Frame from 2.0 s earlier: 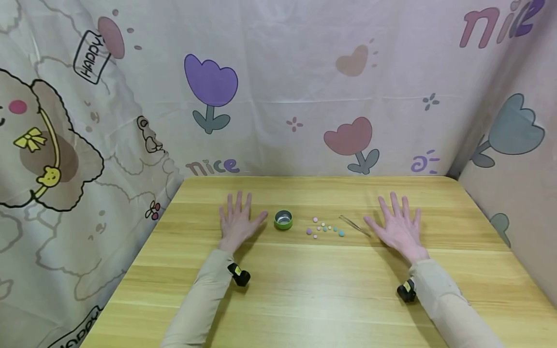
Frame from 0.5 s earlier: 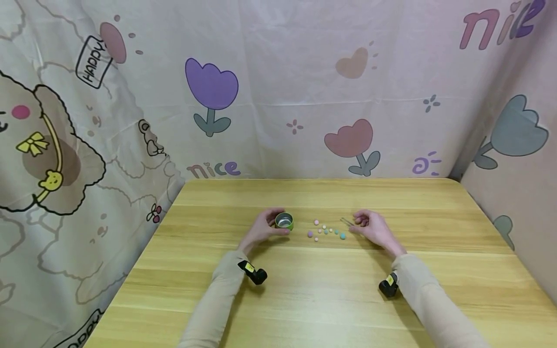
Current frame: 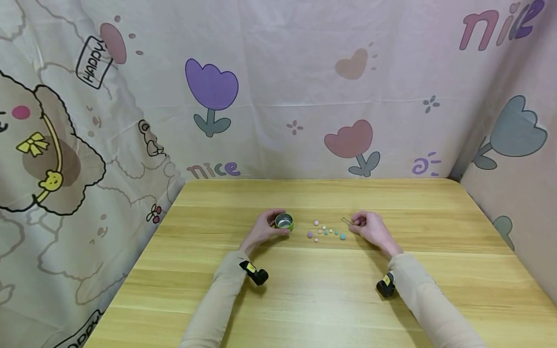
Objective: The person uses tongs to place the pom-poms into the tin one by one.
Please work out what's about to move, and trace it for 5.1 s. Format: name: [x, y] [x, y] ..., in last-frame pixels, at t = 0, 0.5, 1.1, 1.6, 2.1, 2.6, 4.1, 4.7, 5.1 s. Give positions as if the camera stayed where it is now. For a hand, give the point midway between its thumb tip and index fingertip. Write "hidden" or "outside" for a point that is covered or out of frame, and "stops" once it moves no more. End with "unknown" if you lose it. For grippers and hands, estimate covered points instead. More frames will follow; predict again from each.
small metal tongs: [350, 222] [350, 224] [357, 225] [356, 232] [353, 235] [353, 236] [347, 229] [328, 224] [315, 225]
larger blue pom-pom: [343, 237] [343, 237] [343, 237] [343, 237] [343, 237] [342, 237] [336, 230] [316, 225] [303, 225]
right hand: [347, 225] [348, 226] [354, 227] [354, 235] [352, 237] [351, 238] [344, 231] [324, 227] [310, 226]

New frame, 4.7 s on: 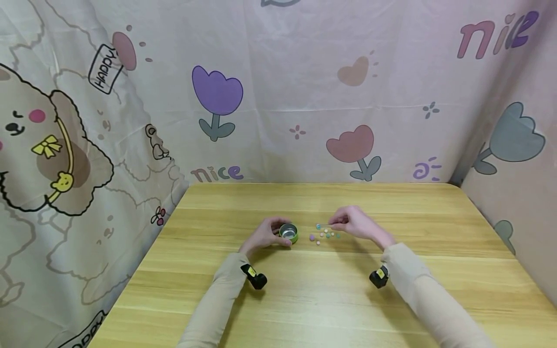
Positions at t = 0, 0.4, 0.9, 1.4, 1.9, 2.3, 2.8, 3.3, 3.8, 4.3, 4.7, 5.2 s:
small metal tongs: [330, 226] [317, 226] [306, 227] [301, 227] [301, 227] [307, 227] [323, 226] [344, 228] [350, 232] [350, 235] stops
larger blue pom-pom: [318, 227] [306, 227] [294, 228] [289, 230] [286, 235] stops
right hand: [326, 229] [312, 229] [301, 229] [296, 229] [296, 229] [303, 229] [321, 230] [340, 232] [348, 236] stops

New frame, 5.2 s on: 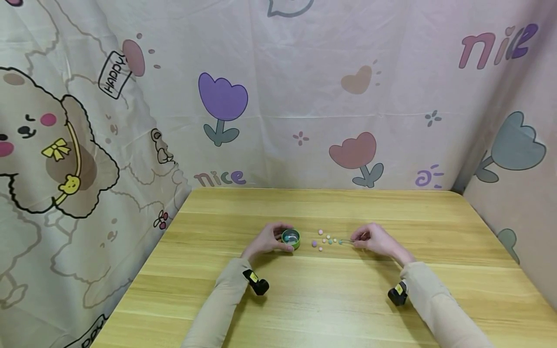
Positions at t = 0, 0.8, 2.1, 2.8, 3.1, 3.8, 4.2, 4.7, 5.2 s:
small metal tongs: [352, 242] [352, 242] [335, 234] [314, 232] [309, 232] [305, 232] stops
small teal pom-pom: [340, 243] [340, 243] [324, 235] [303, 232] [298, 233] [293, 234] [292, 235] [293, 235] hidden
right hand: [349, 245] [349, 244] [331, 238] [310, 235] [305, 235] [300, 237] stops

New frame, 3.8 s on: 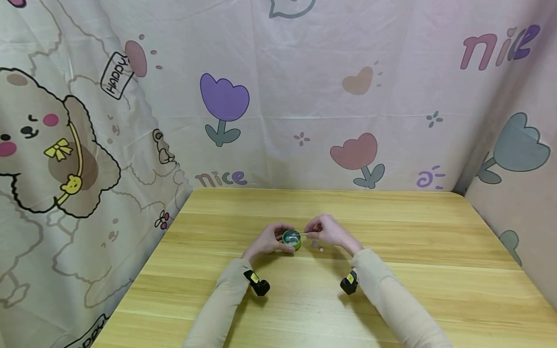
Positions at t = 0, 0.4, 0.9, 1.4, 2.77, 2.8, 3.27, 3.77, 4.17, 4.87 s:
small metal tongs: [305, 233] [305, 234] [305, 234] [306, 234] [348, 239] stops
right hand: [300, 237] [299, 238] [299, 238] [300, 238] [344, 243] stops

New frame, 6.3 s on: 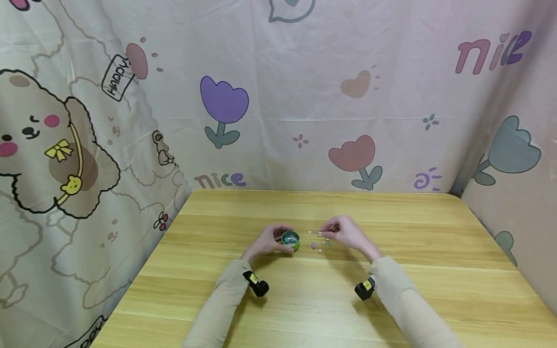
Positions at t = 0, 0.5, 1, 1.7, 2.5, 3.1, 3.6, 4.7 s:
small metal tongs: [320, 232] [310, 233] [305, 235] [303, 236] [308, 235] [331, 238] [342, 239] [341, 243]
small white pom-pom: [310, 232] [300, 233] [295, 236] [292, 238] [290, 241] stops
right hand: [317, 237] [307, 236] [301, 238] [300, 240] [303, 240] [328, 242] [339, 244] [338, 248]

